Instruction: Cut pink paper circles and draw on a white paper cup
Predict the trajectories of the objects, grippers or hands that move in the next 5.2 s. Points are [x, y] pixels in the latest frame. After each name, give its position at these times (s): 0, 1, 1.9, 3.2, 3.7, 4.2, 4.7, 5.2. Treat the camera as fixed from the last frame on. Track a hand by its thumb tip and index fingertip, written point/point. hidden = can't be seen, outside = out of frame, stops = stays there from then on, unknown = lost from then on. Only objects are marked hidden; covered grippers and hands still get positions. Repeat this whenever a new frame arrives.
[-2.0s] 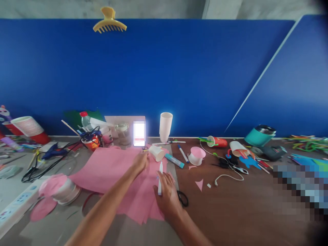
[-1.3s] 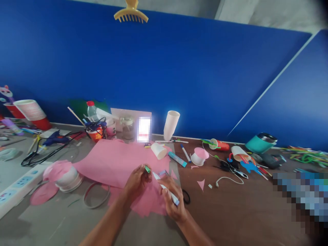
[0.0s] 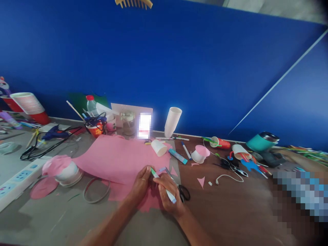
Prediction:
white marker pen: [165, 189] [171, 168] stops
green marker cap: [153, 172] [170, 160] stops
large pink paper sheet: [114, 161] [114, 161] [118, 154] [118, 176] stops
stacked white cups with pink paper: [64, 171] [64, 171] [64, 171] [11, 210] [53, 191] [91, 146] [84, 148] [84, 148]
left hand: [153, 166]/[156, 172] [117, 182]/[118, 178] [129, 163]/[128, 161] [3, 206]/[13, 195] [51, 182]/[54, 175] [90, 142]/[74, 138] [140, 170]/[138, 163] [149, 147]/[148, 147]
right hand: [161, 185]/[152, 182] [169, 173]/[169, 167] [171, 180]/[171, 177] [171, 180]/[172, 175] [172, 182]/[173, 172] [172, 181]/[173, 170] [175, 181]/[175, 175] [175, 181]/[176, 175]

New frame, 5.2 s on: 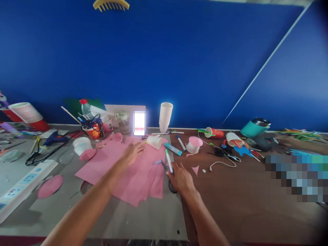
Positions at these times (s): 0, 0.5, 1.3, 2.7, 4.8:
large pink paper sheet: [114, 167] [114, 167] [118, 167] [123, 164] hidden
black-handled scissors: [170, 179] [170, 179] [169, 182] [153, 188] [147, 172]
left hand: [142, 143]/[141, 143] [108, 194]/[110, 192] [103, 183]/[102, 181] [99, 170]/[96, 173] unknown
right hand: [169, 171]/[170, 166] [171, 176]/[172, 171] [172, 184]/[172, 177] [157, 183]/[154, 181] [151, 174]/[147, 169]

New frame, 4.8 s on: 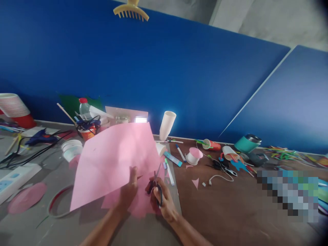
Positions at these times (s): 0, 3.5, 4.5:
black-handled scissors: [156, 187] hidden [180, 174]

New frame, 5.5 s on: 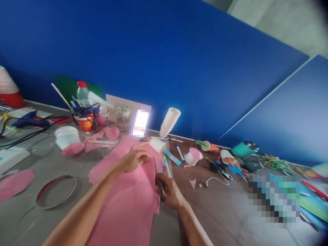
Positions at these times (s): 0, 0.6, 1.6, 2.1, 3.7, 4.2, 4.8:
large pink paper sheet: [131, 200] [130, 202] [130, 203] [130, 202] [127, 208] stops
black-handled scissors: [159, 184] [161, 182] [159, 180] [159, 180] [162, 185] [162, 187] [166, 182]
right hand: [151, 188]/[154, 183] [153, 186]/[154, 182] [154, 183]/[155, 184] [152, 184]/[153, 182] [158, 189]/[156, 188] [158, 193]/[156, 192] [161, 183]/[159, 180]

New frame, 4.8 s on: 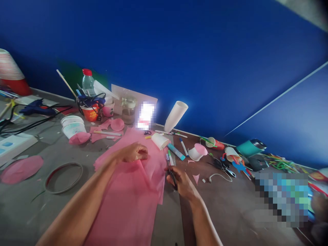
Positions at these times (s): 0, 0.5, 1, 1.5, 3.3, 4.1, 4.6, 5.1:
large pink paper sheet: [131, 197] [135, 190] [138, 189] [144, 190] [125, 149] [131, 158] [124, 150] [124, 151]
black-handled scissors: [171, 175] [172, 169] [166, 167] [177, 162] [175, 166] [172, 166] [170, 170] [166, 173]
left hand: [147, 156]/[143, 159] [153, 150]/[151, 152] [155, 150]/[155, 153] [162, 154]/[164, 147] [146, 174]/[149, 169] [157, 173]/[157, 167] [149, 157]/[149, 152] [151, 158]/[152, 162]
right hand: [166, 176]/[163, 172] [168, 172]/[165, 162] [161, 169]/[162, 160] [171, 164]/[171, 157] [169, 163]/[171, 160] [165, 165]/[167, 160] [168, 167]/[162, 165] [163, 169]/[158, 174]

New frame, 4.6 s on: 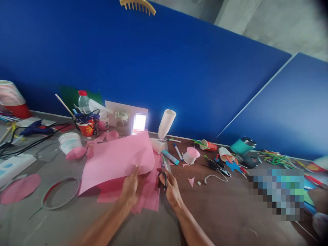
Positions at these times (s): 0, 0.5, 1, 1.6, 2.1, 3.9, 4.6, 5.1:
large pink paper sheet: [118, 161] [118, 162] [119, 162] [118, 163] [118, 163] hidden [122, 154] [124, 153]
left hand: [142, 164]/[142, 160] [145, 166]/[146, 169] [144, 167]/[143, 173] stops
right hand: [159, 172]/[155, 171] [154, 175]/[152, 181] [155, 175]/[152, 184] [153, 175]/[151, 183] [152, 176]/[151, 180] [159, 176]/[156, 181] stops

